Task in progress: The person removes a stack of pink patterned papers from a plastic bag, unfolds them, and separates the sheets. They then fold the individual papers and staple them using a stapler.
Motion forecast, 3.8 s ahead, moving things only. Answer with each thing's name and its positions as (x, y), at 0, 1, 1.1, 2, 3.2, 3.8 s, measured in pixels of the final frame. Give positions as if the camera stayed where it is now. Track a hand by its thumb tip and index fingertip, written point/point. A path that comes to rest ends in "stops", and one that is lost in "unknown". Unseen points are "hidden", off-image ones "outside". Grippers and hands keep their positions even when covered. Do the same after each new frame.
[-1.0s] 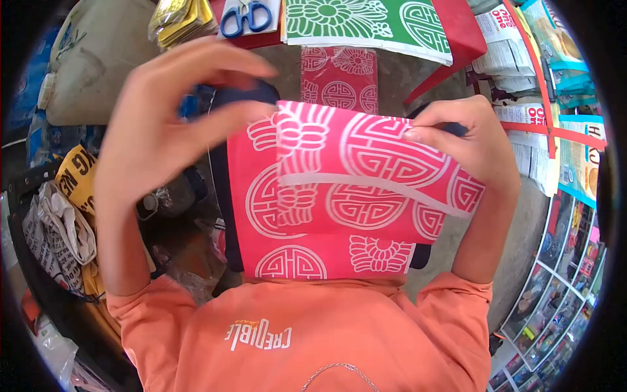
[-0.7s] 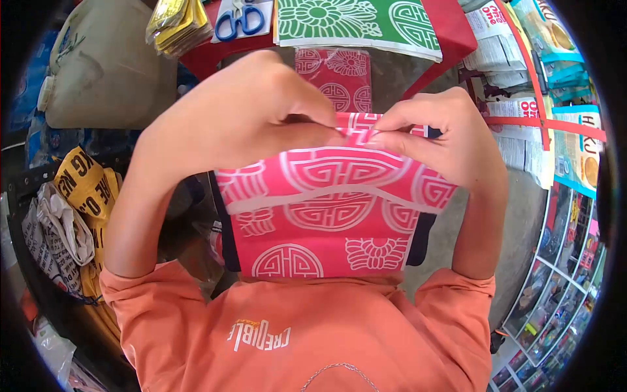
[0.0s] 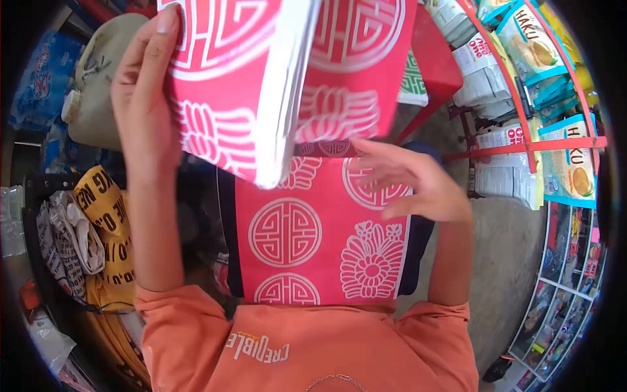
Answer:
folded stack of pink patterned papers: (279, 78) (350, 65) (350, 65) (347, 64) (353, 58) (353, 61)
left hand: (170, 35)/(189, 17) (322, 109)/(341, 75) (322, 109)/(344, 76) (358, 102)/(377, 81) (307, 10)/outside (294, 17)/(297, 13)
right hand: (383, 208)/(366, 145) (422, 75)/(411, 79) (422, 74)/(413, 78) (358, 26)/(362, 24) (404, 34)/(398, 15) (419, 50)/(415, 41)

